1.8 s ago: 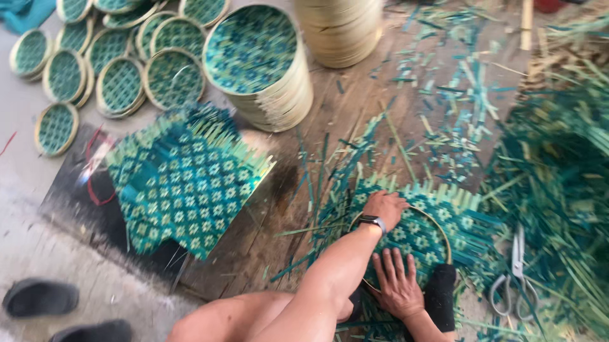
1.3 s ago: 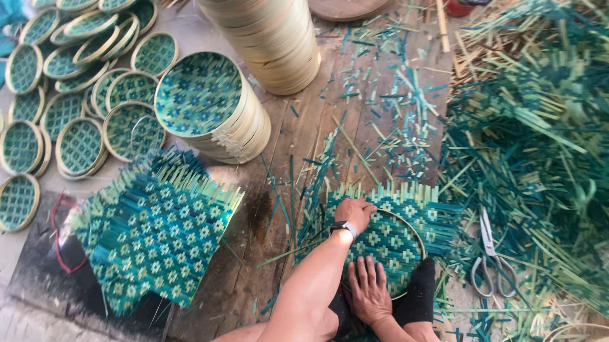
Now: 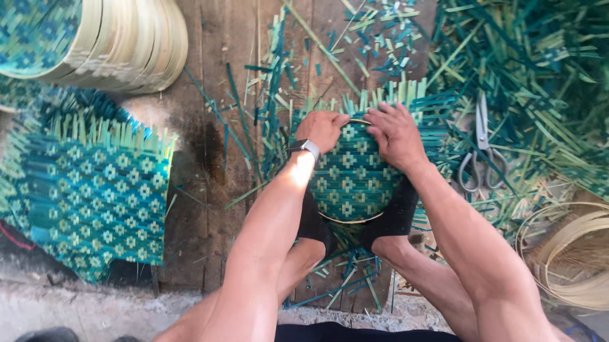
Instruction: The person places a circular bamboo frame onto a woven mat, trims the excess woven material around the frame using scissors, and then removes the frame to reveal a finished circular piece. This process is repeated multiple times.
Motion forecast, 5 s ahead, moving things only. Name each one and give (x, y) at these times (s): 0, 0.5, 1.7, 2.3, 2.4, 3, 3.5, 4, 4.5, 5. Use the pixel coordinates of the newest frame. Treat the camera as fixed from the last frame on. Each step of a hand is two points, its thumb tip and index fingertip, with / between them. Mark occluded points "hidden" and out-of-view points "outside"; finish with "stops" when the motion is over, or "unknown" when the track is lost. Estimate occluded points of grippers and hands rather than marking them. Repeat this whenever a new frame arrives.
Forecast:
teal woven mat: (352, 171) (347, 173) (346, 180) (345, 176) (345, 176) (347, 159) (352, 150) (377, 183) (379, 173) (388, 170)
bamboo hoop: (353, 171) (349, 171) (353, 173) (352, 173) (352, 172) (346, 161) (352, 154) (369, 156) (376, 169) (384, 167)
round wooden mold: hidden hidden hidden hidden hidden hidden hidden (375, 157) (381, 174) (391, 174)
left hand: (348, 117)/(344, 121) (347, 118)/(336, 125) (341, 119)/(324, 105) (305, 143)/(302, 147) (304, 143)/(302, 147) (285, 164)/(277, 157) (298, 150)/(296, 150) (274, 136)/(293, 155) (304, 160)/(300, 158) (272, 157)/(260, 143)
right hand: (374, 126)/(369, 118) (386, 136)/(399, 134) (343, 111)/(346, 107) (313, 130)/(341, 134) (312, 133)/(341, 136) (520, 177)/(534, 167) (427, 197)/(436, 181) (490, 155)/(457, 157) (360, 184)/(422, 147) (367, 199)/(411, 148)

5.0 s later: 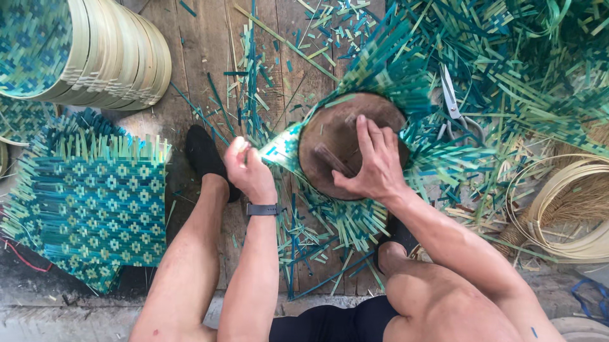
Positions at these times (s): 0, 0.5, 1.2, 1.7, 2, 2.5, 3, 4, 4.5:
teal woven mat: (356, 147) (353, 153) (350, 144) (351, 147) (349, 149) (348, 151) (344, 159) (341, 162) (343, 165)
bamboo hoop: (353, 146) (348, 153) (345, 142) (347, 145) (345, 147) (345, 148) (345, 154) (343, 158) (345, 165)
round wooden mold: (353, 146) (349, 152) (348, 141) (349, 144) (347, 146) (347, 147) (348, 153) (347, 157) (349, 164)
metal scissors: (456, 116) (451, 116) (442, 196) (419, 183) (416, 171) (418, 151) (402, 134) (383, 129) (376, 128)
left hand: (251, 149)/(239, 138) (361, 144)/(327, 136) (369, 148)/(319, 126) (370, 146)/(317, 130) (371, 149)/(318, 130) (370, 159)/(324, 128) (364, 170)/(333, 125) (344, 188)/(358, 136) (334, 190)/(371, 151)
right hand: (339, 174)/(363, 119) (461, 122)/(470, 121) (438, 212)/(452, 203) (418, 201)/(428, 185) (425, 178)/(429, 179) (426, 160)/(439, 152) (413, 150)/(431, 126) (409, 137)/(417, 119) (410, 144)/(418, 132)

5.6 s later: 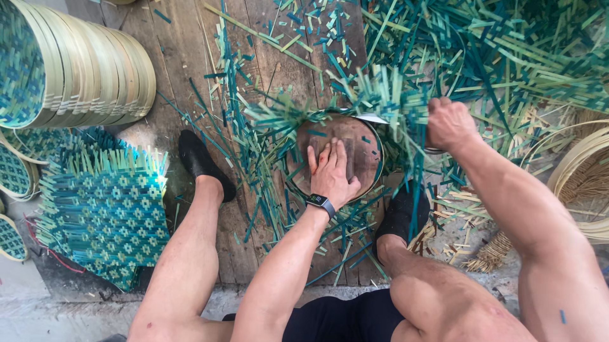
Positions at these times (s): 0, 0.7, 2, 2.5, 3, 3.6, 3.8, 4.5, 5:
bamboo hoop: (335, 159) (332, 159) (332, 161) (330, 162) (333, 162) (338, 162) (336, 164) (354, 161) (349, 148)
round wooden mold: (335, 159) (332, 159) (332, 161) (331, 162) (334, 162) (339, 163) (337, 165) (356, 159) (353, 143)
metal scissors: (395, 122) (364, 115) (375, 115) (369, 119) (502, 61) (495, 89) stops
left hand: (353, 177)/(336, 139) (341, 184)/(344, 147) (353, 185)/(319, 139) (341, 196)/(328, 142) (333, 158)/(316, 132) (346, 114)/(341, 116) (343, 116)/(339, 117) (311, 146)/(305, 144) (344, 187)/(342, 189)
right hand: (421, 126)/(431, 117) (390, 123)/(394, 102) (397, 126)/(406, 104) (388, 131)/(397, 105) (470, 94)/(522, 81) (375, 143)/(382, 141) (375, 144)/(384, 139) (403, 146)/(409, 135) (391, 160)/(391, 161)

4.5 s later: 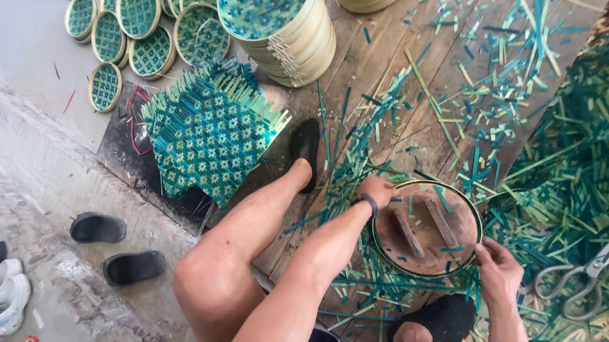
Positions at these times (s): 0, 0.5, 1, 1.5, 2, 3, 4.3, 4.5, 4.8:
teal woven mat: hidden hidden hidden (434, 195) (451, 64) outside stops
bamboo hoop: (426, 229) (431, 216) (437, 217) (434, 195) (451, 64) outside stops
round wooden mold: (426, 229) (432, 215) (438, 217) (480, 248) (507, 262) (444, 209) hidden hidden hidden
teal woven mat: (211, 141) (211, 141) (211, 141) (211, 141) (211, 141) (218, 129) (431, 200) (430, 197) (419, 190)
left hand: (400, 192)/(393, 186) (395, 243)/(392, 243) (397, 232)/(386, 223) (394, 173)/(395, 165) (407, 149)/(396, 143) (259, 161)/(249, 146) (372, 190)/(370, 182) (369, 189)/(366, 180) (364, 181)/(357, 172)
right hand: (477, 248)/(484, 244) (456, 252)/(454, 253) (426, 231)/(479, 209) (508, 263)/(490, 242) (535, 286)/(524, 259) (466, 255)/(451, 259) (482, 246)/(480, 241) (480, 245)/(477, 238) (486, 237)/(495, 231)

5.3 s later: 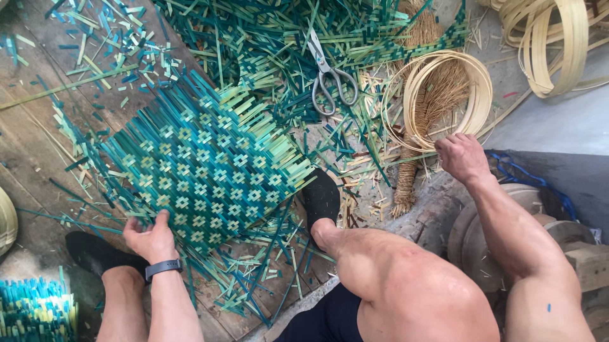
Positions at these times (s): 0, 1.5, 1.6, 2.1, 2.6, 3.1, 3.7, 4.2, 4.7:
bamboo hoop: (436, 103) (441, 101) (441, 101) (444, 87) (427, 61) (312, 171) (309, 263) (230, 184) (214, 180)
bamboo hoop: hidden hidden hidden (434, 89) (405, 26) (404, 21) (383, 31) stops
left hand: (165, 211)/(133, 216) (174, 193)/(151, 188) (175, 194)/(151, 189) (175, 193)/(154, 186) (192, 178)/(176, 166) (221, 159)/(234, 140) (187, 189)/(243, 219) (116, 209)/(143, 219) (123, 208)/(141, 222)
right hand: (438, 147)/(437, 143) (417, 133)/(424, 118) (416, 148)/(423, 120) (428, 130)/(428, 129) (512, 23)/(490, 39) (289, 142)/(275, 108) (225, 231)/(224, 230) (253, 95)/(263, 122) (251, 105)/(271, 136)

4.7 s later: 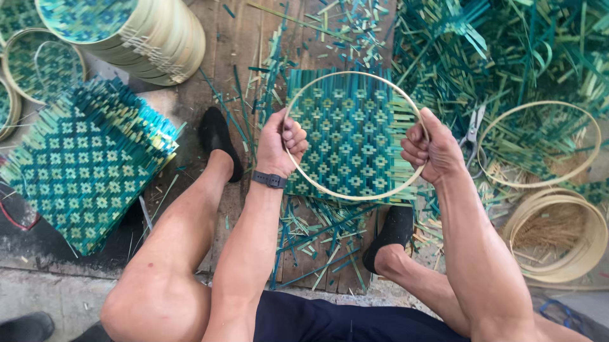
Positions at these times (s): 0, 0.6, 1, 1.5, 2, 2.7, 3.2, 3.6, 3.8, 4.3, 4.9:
teal woven mat: (347, 136) (347, 136) (347, 136) (347, 136) (347, 136) (336, 117) (337, 122) (333, 131) (332, 130) (333, 135) (332, 140)
bamboo hoop: (355, 135) (336, 142) (336, 137) (336, 136) (334, 139) (338, 134) (338, 138) (335, 143) (334, 142) (333, 145) (333, 150)
left hand: (283, 107)/(285, 125) (292, 142)/(288, 138) (292, 137)/(287, 133) (290, 140)/(286, 135) (290, 131)/(285, 135) (326, 99)/(324, 99) (326, 99)/(324, 95) (330, 102)/(326, 106) (330, 102)/(326, 107) (330, 103)/(323, 109) (328, 106)/(321, 111)
right hand: (427, 106)/(420, 136) (380, 141)/(384, 131) (382, 133)/(385, 129) (380, 133)/(383, 130) (377, 137)/(381, 134) (327, 171)/(314, 146) (314, 181)/(314, 153) (346, 104)/(343, 99) (350, 104)/(354, 97) (356, 110)/(366, 106) (364, 114)/(366, 127)

